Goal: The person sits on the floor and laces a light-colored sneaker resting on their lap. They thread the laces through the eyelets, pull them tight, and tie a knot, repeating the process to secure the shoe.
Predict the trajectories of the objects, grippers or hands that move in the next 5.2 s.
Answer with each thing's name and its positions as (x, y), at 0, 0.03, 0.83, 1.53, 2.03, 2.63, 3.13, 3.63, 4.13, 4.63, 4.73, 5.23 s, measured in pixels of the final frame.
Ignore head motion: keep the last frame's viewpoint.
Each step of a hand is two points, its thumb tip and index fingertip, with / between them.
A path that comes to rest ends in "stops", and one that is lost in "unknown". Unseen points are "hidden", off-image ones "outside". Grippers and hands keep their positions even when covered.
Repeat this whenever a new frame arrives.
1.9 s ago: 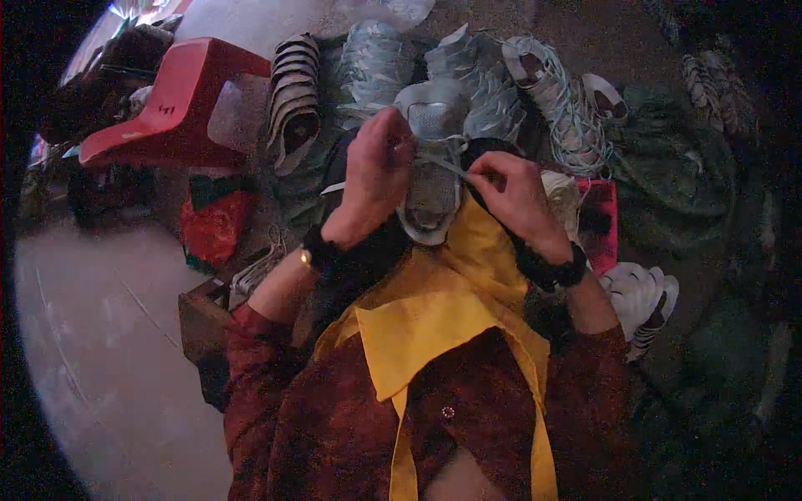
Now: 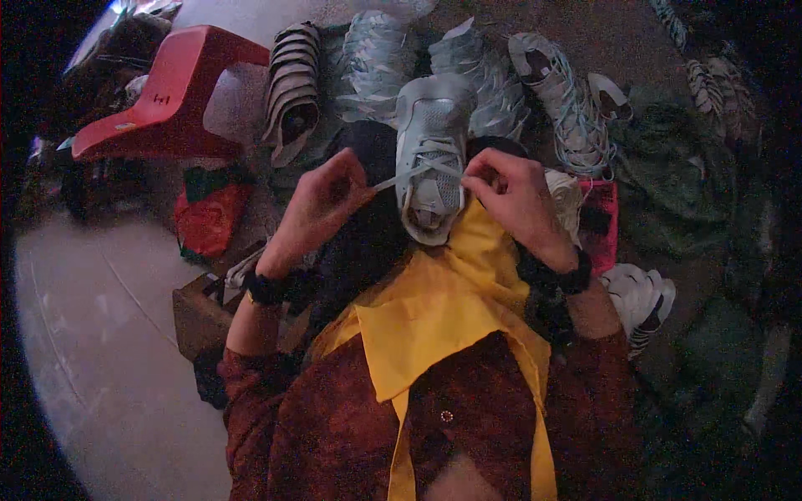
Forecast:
light blue flat shoelace: (431, 163) (430, 164) (433, 158) (440, 150) stops
left hand: (369, 189)/(356, 188) (367, 187)/(355, 187) (346, 177)/(339, 172) (248, 177)/(245, 160) (176, 195)/(169, 184) (157, 164)/(151, 152) (346, 198)/(339, 195) (391, 180)/(379, 177) (390, 179)/(378, 178) (398, 150)/(385, 150) stops
right hand: (465, 181)/(471, 172) (468, 177)/(474, 168) (534, 193)/(532, 186) (630, 238)/(630, 232) (648, 239)/(648, 233) (637, 211)/(636, 211) (501, 185)/(498, 182) (478, 157)/(476, 148) (470, 162)/(469, 155) stops

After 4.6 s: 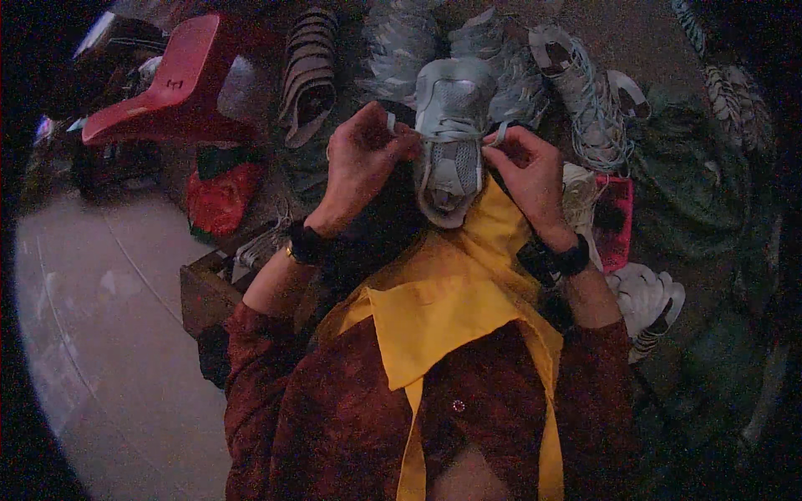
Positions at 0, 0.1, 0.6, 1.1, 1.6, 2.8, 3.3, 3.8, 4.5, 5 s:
light blue flat shoelace: (451, 134) (451, 134) (451, 135) (454, 132) (449, 127) (446, 130) (432, 121) (462, 143) (464, 156) (439, 157)
left hand: (411, 134)/(397, 134) (412, 134)/(398, 134) (416, 134)/(400, 133) (415, 138)/(394, 133) (426, 156)/(418, 139) (425, 150)/(415, 127) (425, 145)/(420, 132) (434, 141)/(430, 137) (438, 154)/(434, 152) (237, 171)/(242, 170)
right hand: (486, 149)/(488, 143) (486, 149)/(488, 142) (486, 150)/(490, 143) (482, 150)/(493, 140) (484, 149)/(486, 134) (468, 165)/(466, 156) (439, 139)/(442, 134) (533, 160)/(538, 162) (545, 174)/(541, 178) (604, 229)/(595, 231)

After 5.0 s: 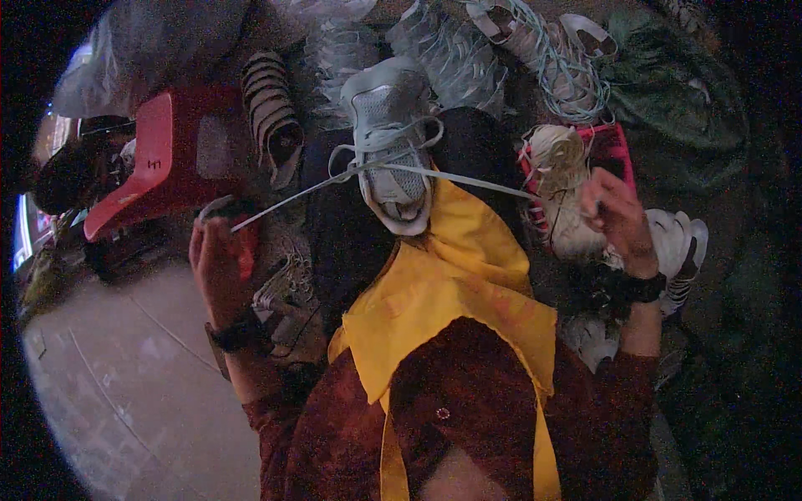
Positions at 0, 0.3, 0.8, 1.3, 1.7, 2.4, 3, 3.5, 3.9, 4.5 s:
left hand: (213, 227)/(218, 225) (195, 243)/(196, 235) (203, 257)/(208, 258) (318, 198)/(309, 184) (368, 180)/(356, 170) (334, 193)/(324, 200) (345, 201)/(333, 197) (354, 211)/(344, 205) (362, 208)/(358, 200) (235, 235)/(240, 236)
right hand: (600, 185)/(592, 191) (644, 205)/(638, 200) (595, 165)/(594, 161) (413, 148)/(414, 136) (416, 143)/(416, 137) (428, 142)/(428, 133) (444, 219)/(438, 207) (414, 219)/(406, 199) (381, 253)/(362, 236) (540, 202)/(526, 174)

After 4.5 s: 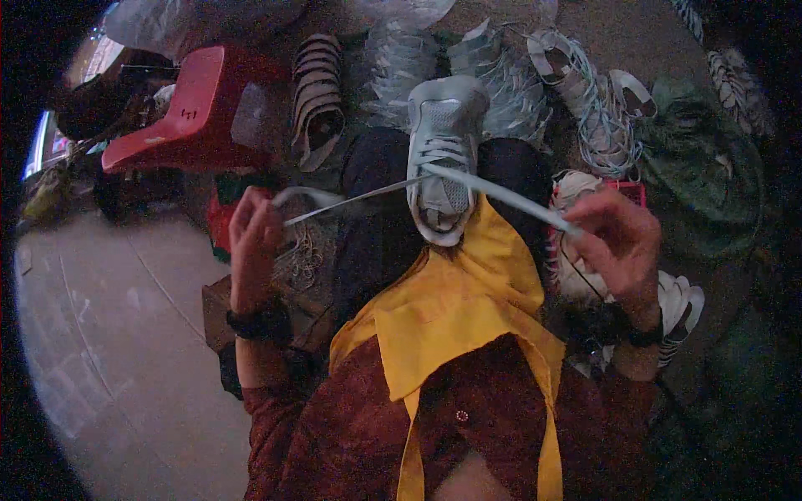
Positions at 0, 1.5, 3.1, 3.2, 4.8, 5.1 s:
light blue flat shoelace: (439, 168) (444, 164) (447, 163) (447, 163) (448, 154) (446, 155)
left hand: (271, 202)/(274, 204) (408, 154)/(408, 145) (418, 191)/(405, 191) (416, 191)/(405, 192) (429, 176)/(425, 171) (430, 176)/(426, 170)
right hand: (571, 239)/(566, 212) (503, 229)/(499, 201) (552, 66)/(553, 61) (539, 60)/(541, 53) (471, 172)/(476, 170) (466, 173)/(467, 172)

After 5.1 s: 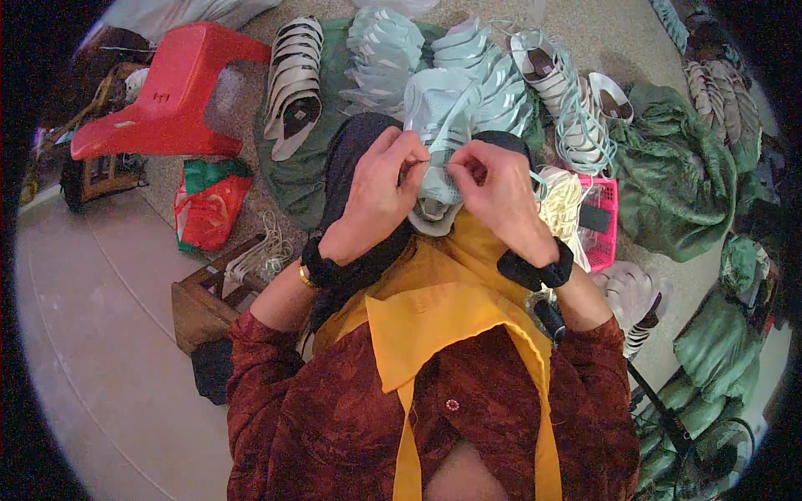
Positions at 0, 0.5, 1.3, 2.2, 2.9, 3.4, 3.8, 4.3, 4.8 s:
light blue flat shoelace: (440, 145) (439, 143) (436, 153) (436, 154) (437, 158) (420, 161) (430, 157) stops
left hand: (422, 165)/(419, 159) (423, 162)/(419, 156) (320, 155)/(316, 157) (373, 158)/(372, 149) (378, 133)/(366, 136) (310, 126)/(300, 133) (427, 182)/(428, 175) (415, 173)/(407, 173) (416, 164)/(408, 167)
right hand: (458, 164)/(459, 163) (445, 161)/(446, 164) (481, 167)/(480, 165) (489, 167)/(491, 164) (581, 230)/(579, 229) (474, 199)/(471, 193) (443, 184)/(447, 175) (454, 207)/(450, 192) (459, 208)/(457, 193)

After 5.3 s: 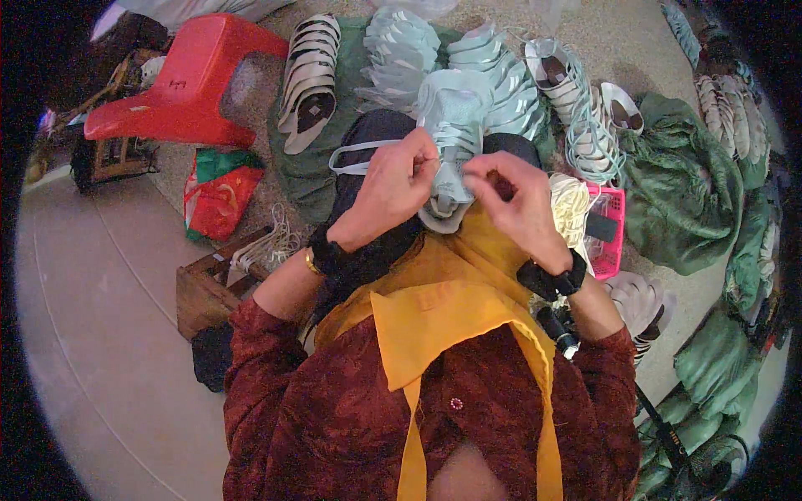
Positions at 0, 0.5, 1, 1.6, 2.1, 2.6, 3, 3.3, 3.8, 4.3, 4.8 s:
left hand: (431, 161)/(426, 161) (434, 156)/(430, 155) (424, 154)/(423, 145) (417, 158)/(421, 142) (398, 161)/(393, 160) (394, 160)/(391, 156) (348, 160)/(345, 153) (267, 161)/(263, 160) (213, 174)/(208, 174) (228, 142)/(226, 135) (346, 167)/(339, 166)
right hand: (471, 182)/(472, 171) (464, 159)/(463, 151) (493, 158)/(494, 157) (683, 228)/(679, 218) (499, 169)/(498, 155) (562, 205)/(562, 196) (606, 216)/(604, 204) (630, 225)/(627, 212) (641, 221)/(640, 213) (603, 206)/(605, 211) (549, 171)/(538, 163)

